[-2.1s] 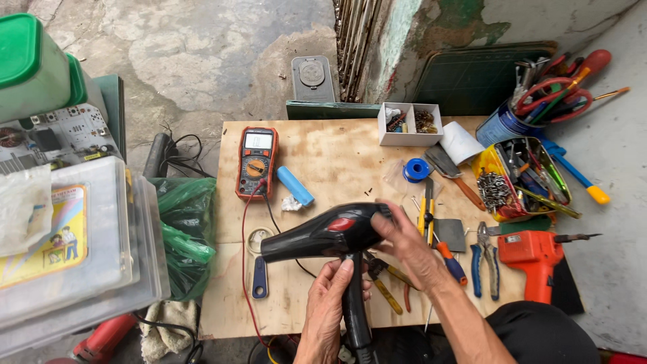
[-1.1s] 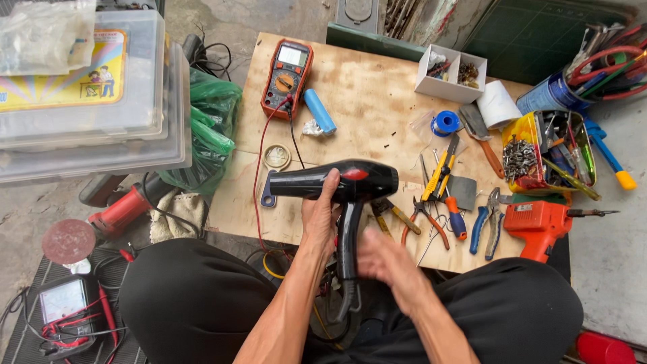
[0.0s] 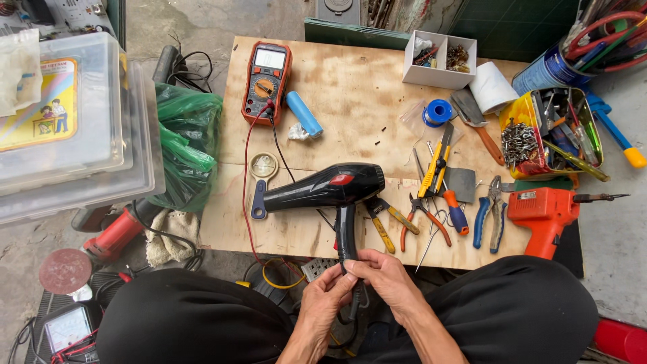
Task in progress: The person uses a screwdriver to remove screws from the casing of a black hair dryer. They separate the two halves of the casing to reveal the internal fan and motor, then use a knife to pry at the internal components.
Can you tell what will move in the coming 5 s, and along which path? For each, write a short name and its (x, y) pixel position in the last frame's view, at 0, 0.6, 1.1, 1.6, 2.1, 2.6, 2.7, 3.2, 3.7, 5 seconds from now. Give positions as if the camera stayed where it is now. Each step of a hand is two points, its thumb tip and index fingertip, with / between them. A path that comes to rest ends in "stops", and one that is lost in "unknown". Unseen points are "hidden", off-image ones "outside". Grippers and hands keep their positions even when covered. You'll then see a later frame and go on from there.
black rear casing half of hair dryer: (365, 191) (365, 188) (365, 188) (368, 187) (366, 186) (369, 186) (370, 186) (367, 184) (364, 180) (357, 175)
left hand: (355, 277)/(355, 265) (358, 275)/(358, 265) (356, 276)/(359, 267) (358, 275)/(355, 269) (357, 274)/(359, 270) (360, 276)/(360, 271) (360, 277)/(361, 273) (335, 228)/(345, 227) (358, 214)/(357, 217) (361, 209)/(355, 208)
right hand: (348, 267)/(344, 262) (351, 265)/(352, 259) (354, 265)/(351, 263) (355, 255)/(352, 250) (340, 226)/(338, 227) (346, 229)/(344, 232) (347, 230)/(345, 233) (349, 229)/(343, 230) (356, 228)/(359, 210) (514, 161)/(501, 171)

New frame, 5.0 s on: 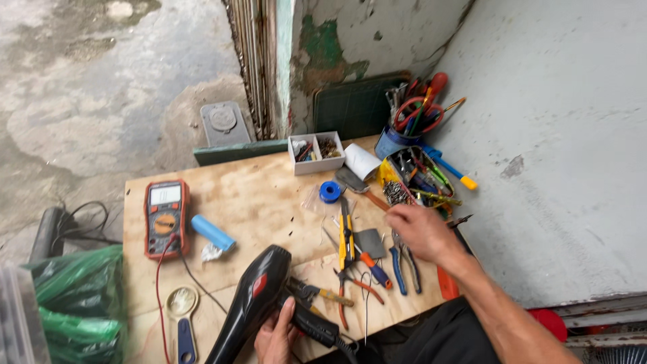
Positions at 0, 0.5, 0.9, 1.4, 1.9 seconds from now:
black hair dryer body with fan: (250, 308) (250, 309) (250, 310) (250, 310) (265, 311)
black rear casing half of hair dryer: (280, 272) (280, 272) (279, 272) (279, 271) (311, 274)
right hand: (387, 222)/(384, 231) (466, 115)/(462, 112) (450, 102)/(455, 89) (314, 321)/(317, 320) (298, 270)/(299, 266)

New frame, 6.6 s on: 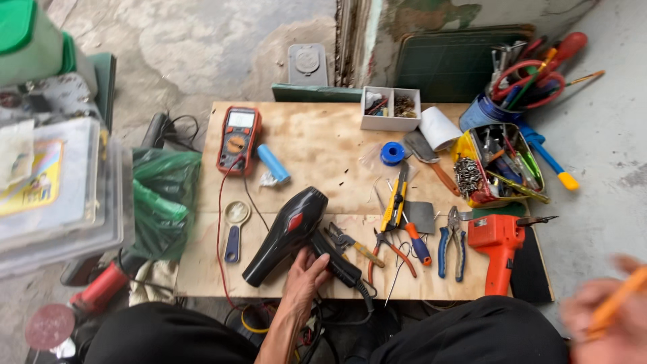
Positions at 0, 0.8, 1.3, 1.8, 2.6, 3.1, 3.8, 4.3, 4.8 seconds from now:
black rear casing half of hair dryer: (314, 209) (318, 206) (318, 206) (319, 205) (323, 210) (324, 210) (322, 210) (326, 212) (327, 216)
orange-handled knife: (619, 298) (268, 262) (244, 261) (214, 278) (238, 269) (313, 224) (243, 241) stops
left hand: (326, 260)/(321, 244) (333, 252)/(331, 243) (334, 253)/(331, 247) (333, 252)/(331, 245) (338, 261)/(340, 254) (335, 256)/(337, 249) (323, 266)/(325, 252) (319, 268)/(323, 250) (318, 274)/(324, 259)
right hand: (614, 295)/(584, 272) (348, 283)/(341, 266) (327, 288)/(328, 266) (323, 279)/(328, 258) (340, 272)/(339, 261) (364, 229)/(373, 213) (313, 254)/(314, 246) (315, 254)/(315, 247) (318, 242)/(330, 223)

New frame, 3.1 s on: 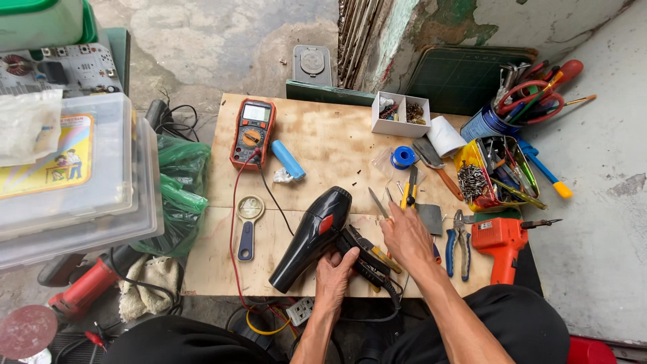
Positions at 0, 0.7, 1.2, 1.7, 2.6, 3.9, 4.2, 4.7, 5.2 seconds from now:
black hair dryer body with fan: (309, 240) (302, 237) (304, 233) (305, 236) (307, 243) (295, 245) (293, 246) (294, 243) (295, 241)
black rear casing half of hair dryer: (341, 208) (345, 208) (351, 209) (354, 213) (362, 227) (365, 242) (370, 240) (384, 245) (388, 243)
orange-handled knife: (386, 215) (372, 201) stops
left hand: (356, 254)/(354, 247) (350, 263)/(346, 249) (348, 265)/(347, 248) (350, 271)/(350, 257) (307, 245)/(313, 232) (292, 243)/(316, 232) (286, 243)/(312, 245) (274, 244)/(301, 235) (275, 243)/(300, 237)
right hand: (384, 226)/(388, 210) (340, 252)/(337, 244) (344, 251)/(339, 245) (357, 238)/(354, 221) (358, 219)/(352, 215) (384, 218)/(372, 219) (396, 216)/(383, 213) (411, 217)/(372, 217) (412, 220)/(376, 214)

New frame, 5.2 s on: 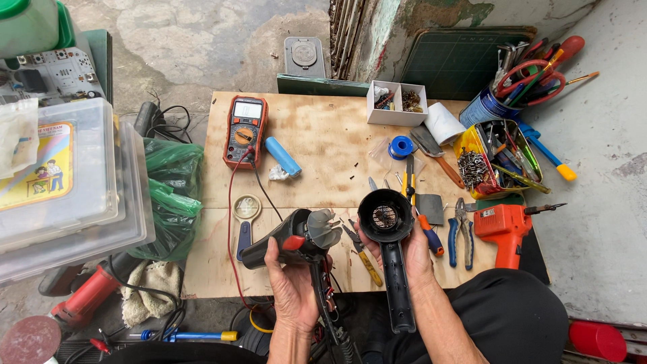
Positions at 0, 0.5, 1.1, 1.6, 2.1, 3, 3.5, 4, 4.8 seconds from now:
black hair dryer body with fan: (293, 241) (293, 242) (291, 240) (290, 244) (296, 239) (293, 252) (298, 253) stops
black rear casing half of hair dryer: (388, 238) (385, 240) (367, 130) (331, 132) (332, 141) stops
left hand: (272, 244)/(298, 236) (272, 244)/(299, 237) (268, 246)/(298, 242) (257, 245)/(314, 227) (269, 245)/(306, 226) (282, 260)/(311, 245) (293, 261)/(331, 255) (292, 266)/(330, 264) (275, 260)/(312, 238)
right hand: (413, 212)/(375, 208) (409, 214)/(376, 209) (368, 116)/(391, 104) (315, 141)/(325, 103) (331, 267)/(316, 220) (372, 243)/(358, 218) (376, 244)/(366, 217) (366, 289)/(358, 244) (359, 308)/(348, 267)

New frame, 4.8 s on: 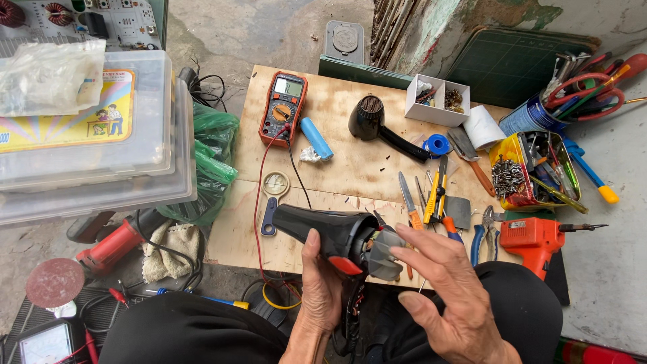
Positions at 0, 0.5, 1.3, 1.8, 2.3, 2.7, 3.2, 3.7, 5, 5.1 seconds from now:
black hair dryer body with fan: (334, 238) (331, 234) (334, 236) (331, 232) (341, 235) (342, 231) (342, 230) (321, 214) (324, 207) (320, 206)
left hand: (313, 236)/(349, 221) (316, 236)/(352, 231) (323, 239)/(369, 248) (312, 234)/(344, 219) (319, 228)/(354, 222) (322, 225)/(360, 222) (325, 224)/(360, 221) (289, 215)/(356, 207) (317, 245)/(350, 241) (326, 257)/(349, 251)
right hand: (406, 293)/(395, 252) (413, 263)/(400, 296) (426, 242)/(413, 293) (413, 264)/(408, 262) (397, 254)/(396, 249) (403, 243)/(403, 249) (399, 241)/(400, 243) (396, 251)/(383, 265) (366, 282)/(354, 292) (362, 283)/(349, 295)

